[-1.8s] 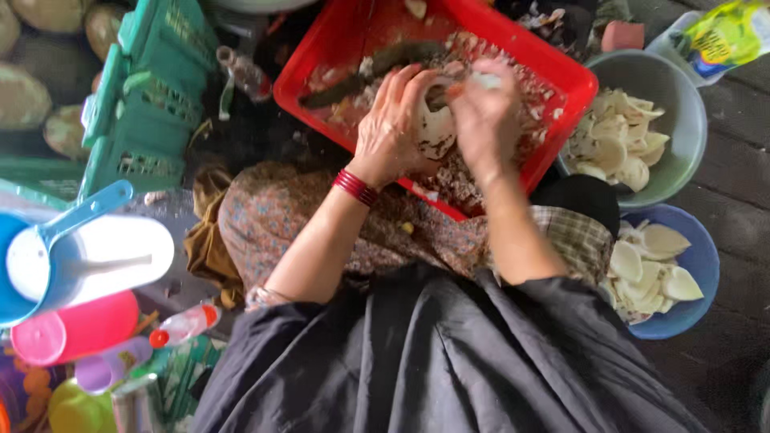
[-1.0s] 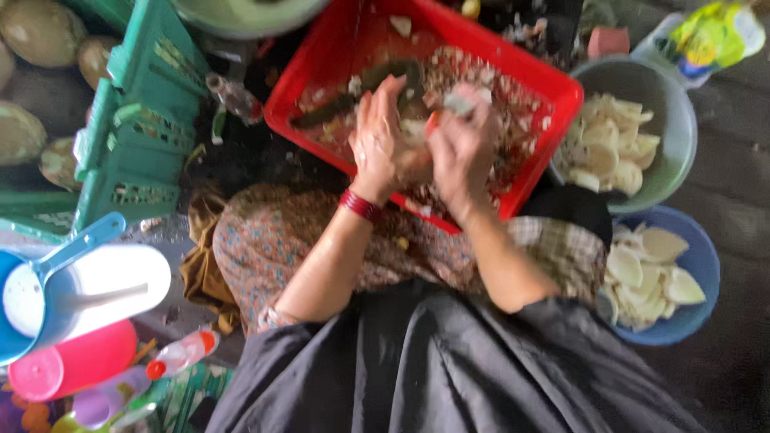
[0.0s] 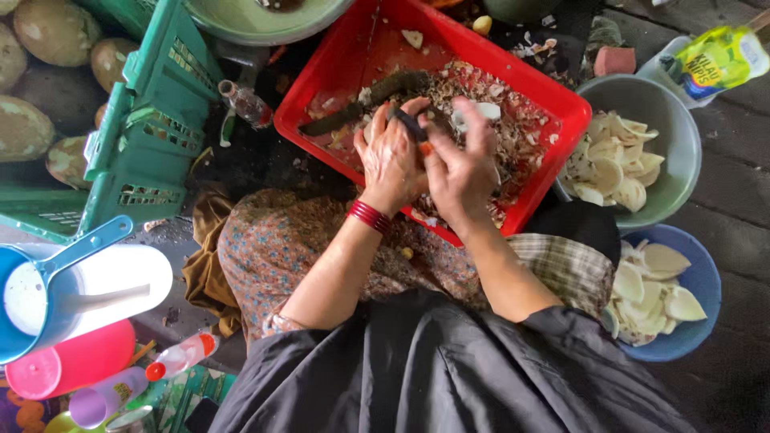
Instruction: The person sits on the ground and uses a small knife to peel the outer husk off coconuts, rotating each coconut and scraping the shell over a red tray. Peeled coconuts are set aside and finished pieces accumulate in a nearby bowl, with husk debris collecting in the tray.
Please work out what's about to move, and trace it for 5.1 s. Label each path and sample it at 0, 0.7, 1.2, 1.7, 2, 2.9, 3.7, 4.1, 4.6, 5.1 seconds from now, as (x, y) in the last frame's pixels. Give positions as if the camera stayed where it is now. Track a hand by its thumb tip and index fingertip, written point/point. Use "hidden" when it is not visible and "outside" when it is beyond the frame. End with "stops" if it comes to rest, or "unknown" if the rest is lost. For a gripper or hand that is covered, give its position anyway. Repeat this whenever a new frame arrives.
metal peeler knife with dark handle: (410, 125) (442, 92) (402, 125) (436, 100) (443, 94) (441, 97) (437, 92) (424, 97) (429, 84) (446, 79)
large curved coconut piece: (416, 144) (420, 133) (412, 143) (420, 132) stops
left hand: (432, 154)/(419, 99) (429, 169)/(412, 107) (438, 164)/(417, 104) (429, 156)/(411, 100) (429, 168)/(410, 106) (433, 175)/(407, 96) (429, 170)/(409, 105) (428, 173)/(407, 104) (428, 165)/(408, 105) (434, 158)/(394, 103)
right hand: (444, 134)/(441, 122) (445, 122)/(444, 121) (437, 132)/(436, 110) (435, 124)/(437, 104) (442, 119)/(436, 100) (449, 117)/(444, 121) (432, 105)/(438, 104) (438, 99)/(447, 91) (439, 103)/(438, 109) (447, 98)/(436, 96)

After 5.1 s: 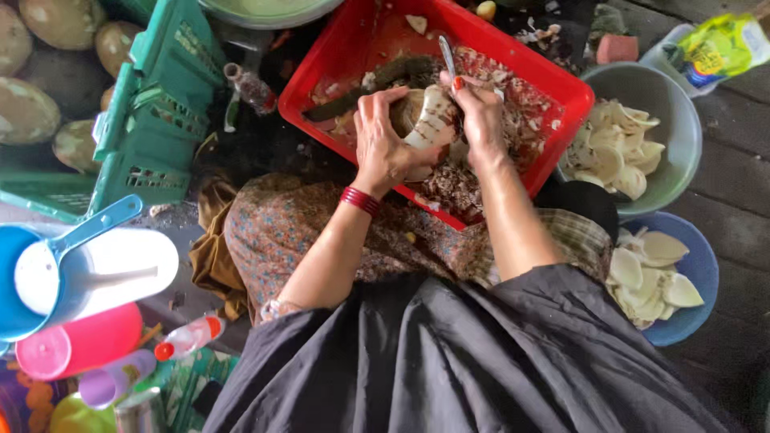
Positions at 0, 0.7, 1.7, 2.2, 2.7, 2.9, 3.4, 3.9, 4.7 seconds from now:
metal peeler knife with dark handle: (450, 65) (440, 88) (448, 84) (470, 73) (400, 102) (441, 85) (427, 84) (427, 59) (430, 78)
left hand: (438, 145)/(398, 90) (436, 144)/(425, 75) (437, 153)/(420, 76) (429, 164)/(421, 89) (437, 137)/(421, 81) (432, 135)/(418, 81) (438, 135)/(412, 80) (442, 146)/(418, 73) (440, 147)/(413, 78)
right hand: (451, 84)/(440, 83) (439, 109)/(439, 100) (457, 101)/(450, 90) (465, 96)/(455, 86) (439, 111)/(435, 94) (434, 104)/(432, 95) (443, 95)/(442, 78) (428, 82)/(431, 71) (445, 85)/(446, 77)

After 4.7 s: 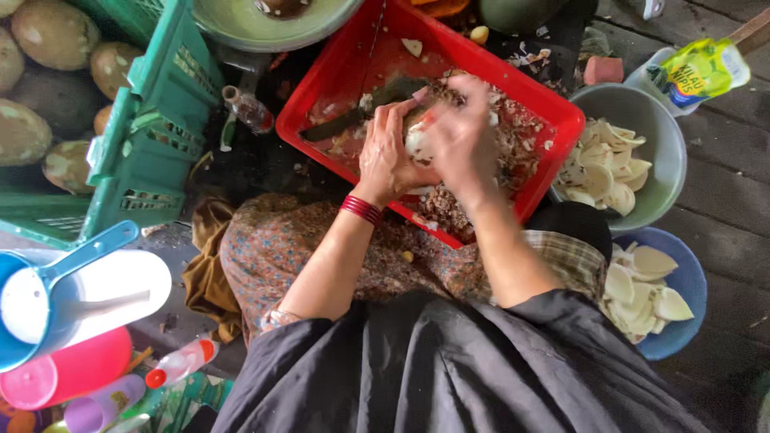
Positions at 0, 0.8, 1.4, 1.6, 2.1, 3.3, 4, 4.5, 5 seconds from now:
metal peeler knife with dark handle: (426, 101) (427, 79) (437, 96) (433, 125) (447, 94) (442, 86) (441, 91) (466, 100) (458, 114)
large curved coconut piece: (421, 140) (422, 136) (423, 139) (421, 139) (431, 137) (426, 138) (430, 138) (414, 134) outside
left hand: (437, 168)/(410, 102) (435, 163)/(403, 103) (439, 170)/(419, 111) (440, 159)/(418, 110) (437, 163)/(418, 113) (436, 167)/(414, 112) (439, 169)/(418, 112) (428, 166)/(403, 105) outside
right hand: (441, 108)/(442, 100) (438, 109)/(433, 96) (441, 123)/(436, 115) (439, 127)/(440, 112) (443, 117)/(446, 116) (443, 108)/(443, 113) (444, 112)/(444, 109) (474, 116)/(467, 111) (469, 130)/(465, 127)

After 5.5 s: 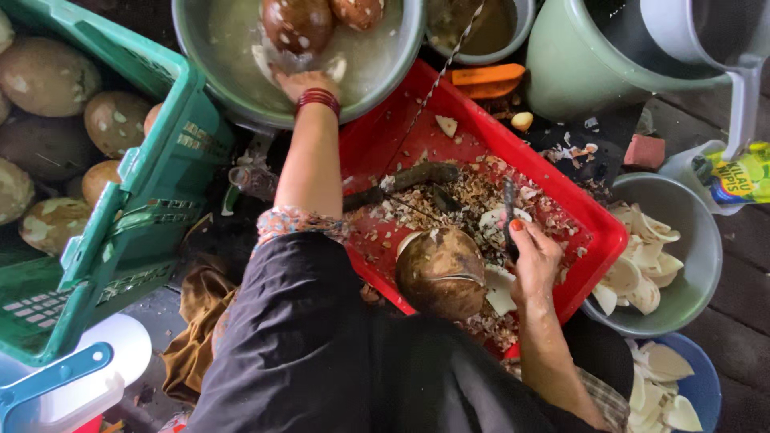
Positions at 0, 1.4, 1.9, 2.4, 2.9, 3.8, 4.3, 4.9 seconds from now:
metal peeler knife with dark handle: (510, 212) (553, 189) (485, 216) (443, 290) (544, 210) (512, 203) (496, 211) (579, 188)
large curved coconut piece: (301, 67) (663, 302) stops
white speckled coconut piece: (499, 289) (499, 289) (492, 287) (464, 319) (480, 303) (362, 70) (459, 129) (566, 195)
round brown cracked coconut: (440, 273) (440, 273) (451, 268) (456, 290) stops
right hand: (513, 225)/(507, 218) (531, 209)/(533, 202) (488, 240)/(496, 219) (474, 274)/(477, 272) (529, 229)/(511, 212) (511, 226)/(504, 215) (500, 229)/(499, 212) (567, 186)/(582, 165)

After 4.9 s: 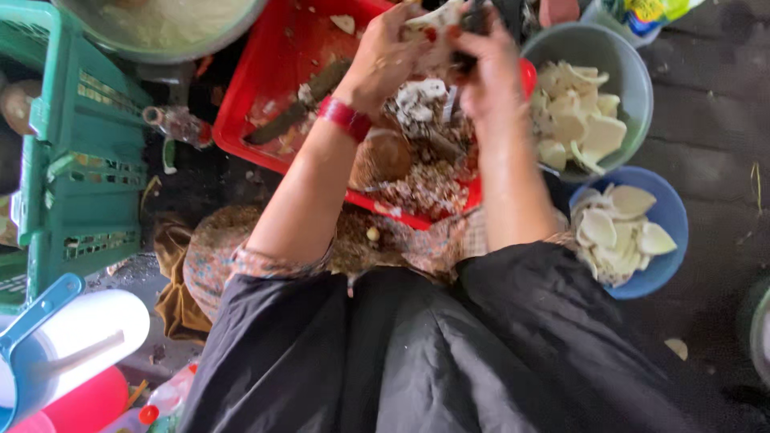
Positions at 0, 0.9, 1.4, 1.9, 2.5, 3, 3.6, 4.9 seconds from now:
metal peeler knife with dark handle: (472, 34) (492, 61) (414, 33) (390, 49) (372, 85) (369, 77) (350, 86) (388, 46)
white speckled coconut piece: (436, 22) (521, 94) (557, 125) stops
small brown-skinned coconut piece: hidden (437, 133) (371, 104) (370, 120) (354, 117) (352, 119) (349, 113) (368, 112)
left hand: (428, 45)/(427, 23) (423, 48)/(416, 47) (364, 123)/(350, 99) (377, 133)/(354, 91) (377, 141)/(358, 104) (374, 137)/(351, 105) (373, 133)/(347, 105) (375, 136)/(347, 98)
right hand: (459, 34)/(467, 10) (471, 88)/(483, 70) (405, 73)/(407, 55) (397, 86)/(397, 86) (377, 104)/(373, 91) (371, 100)/(371, 91) (362, 103)/(357, 90) (389, 71)/(391, 73)

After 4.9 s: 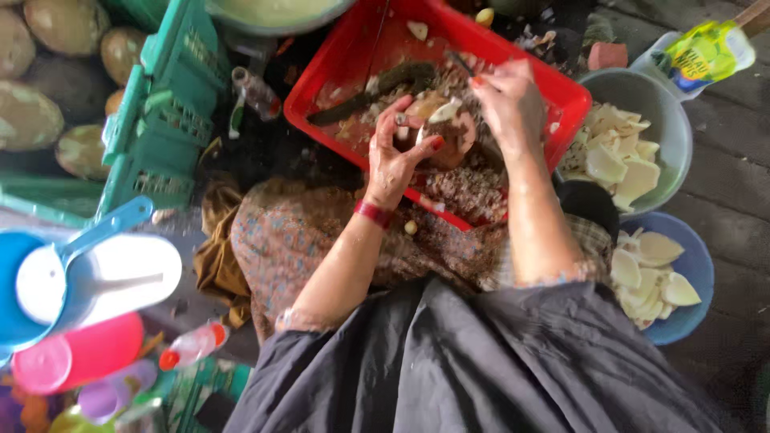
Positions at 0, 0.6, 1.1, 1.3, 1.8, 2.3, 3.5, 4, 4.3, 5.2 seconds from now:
metal peeler knife with dark handle: (463, 66) (472, 90) (429, 105) (438, 96) (472, 85) (422, 119) (455, 106) (442, 82) (470, 82) (451, 92)
left hand: (436, 144)/(417, 107) (434, 148)/(432, 115) (432, 148)/(428, 116) (433, 149)/(427, 113) (418, 125)/(423, 94) (450, 147)/(431, 95) (453, 143)/(433, 104) (457, 145)/(432, 99) (452, 152)/(434, 93) (453, 140)/(435, 95)
right hand: (460, 88)/(460, 91) (458, 101)/(461, 100) (444, 111)/(448, 106) (442, 104)/(444, 103) (475, 111)/(462, 103) (452, 122)/(450, 112) (458, 116)/(457, 108) (446, 110)/(450, 105) (468, 101)/(460, 97) (456, 115)/(456, 106)

